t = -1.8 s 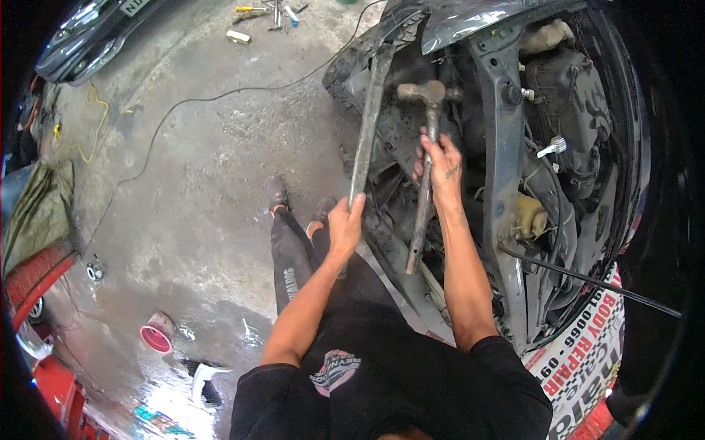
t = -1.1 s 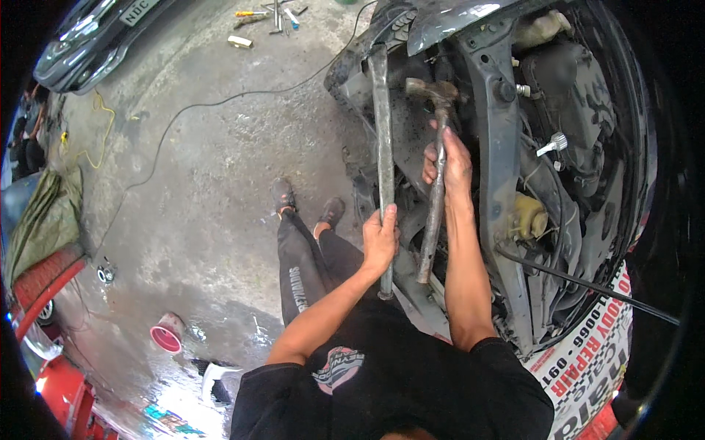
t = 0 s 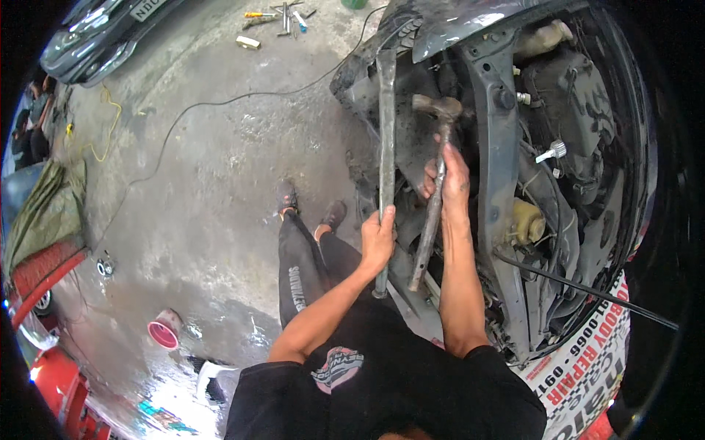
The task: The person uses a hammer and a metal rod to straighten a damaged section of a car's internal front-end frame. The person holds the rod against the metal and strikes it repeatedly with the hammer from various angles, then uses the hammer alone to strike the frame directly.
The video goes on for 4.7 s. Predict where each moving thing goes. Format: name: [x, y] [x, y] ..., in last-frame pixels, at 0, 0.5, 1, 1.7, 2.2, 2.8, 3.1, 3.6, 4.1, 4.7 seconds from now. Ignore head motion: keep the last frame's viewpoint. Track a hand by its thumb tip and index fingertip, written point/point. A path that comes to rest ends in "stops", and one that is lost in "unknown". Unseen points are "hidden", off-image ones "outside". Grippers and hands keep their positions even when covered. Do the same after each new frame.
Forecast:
metal-handled hammer: [437, 181] [442, 183] [427, 194] [449, 191] [450, 195] [442, 186] [439, 195] [452, 192] [443, 192] [440, 198]
long flat metal rod: [387, 169] [389, 172] [391, 174] [397, 172] [401, 169] stops
left hand: [391, 203]/[392, 222] [391, 202]/[393, 222] [393, 204]/[395, 222] [399, 201]/[400, 221] [404, 194]/[407, 216] [407, 197]/[410, 212] [406, 198]/[411, 217] [406, 200]/[409, 223] [404, 201]/[409, 221] [403, 196]/[407, 218]
right hand: [450, 140]/[435, 135] [452, 141]/[438, 137] [430, 154]/[418, 150] [469, 150]/[454, 143] [462, 152]/[448, 146] [456, 144]/[444, 141] [447, 157]/[434, 152] [466, 150]/[452, 143] [456, 152]/[440, 145] [447, 153]/[430, 148]

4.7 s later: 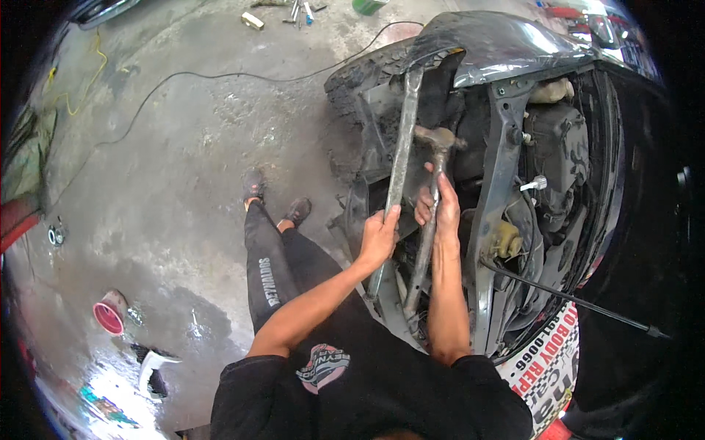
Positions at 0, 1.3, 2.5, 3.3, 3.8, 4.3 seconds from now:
metal-handled hammer: [431, 209] [421, 216] [378, 120] [370, 98] [297, 159] [293, 126]
long flat metal rod: [398, 181] [359, 182] [130, 213] [142, 190] [136, 147] [154, 55]
left hand: [396, 202]/[394, 224] [353, 204]/[352, 225] [136, 212]/[137, 232] [145, 201]/[138, 214] [134, 168]/[125, 176] [142, 72]/[134, 75]
right hand: [444, 170]/[428, 162] [433, 177]/[416, 171] [367, 116]/[390, 89] [363, 100]/[389, 85] [293, 147]/[299, 151] [287, 119]/[291, 128]

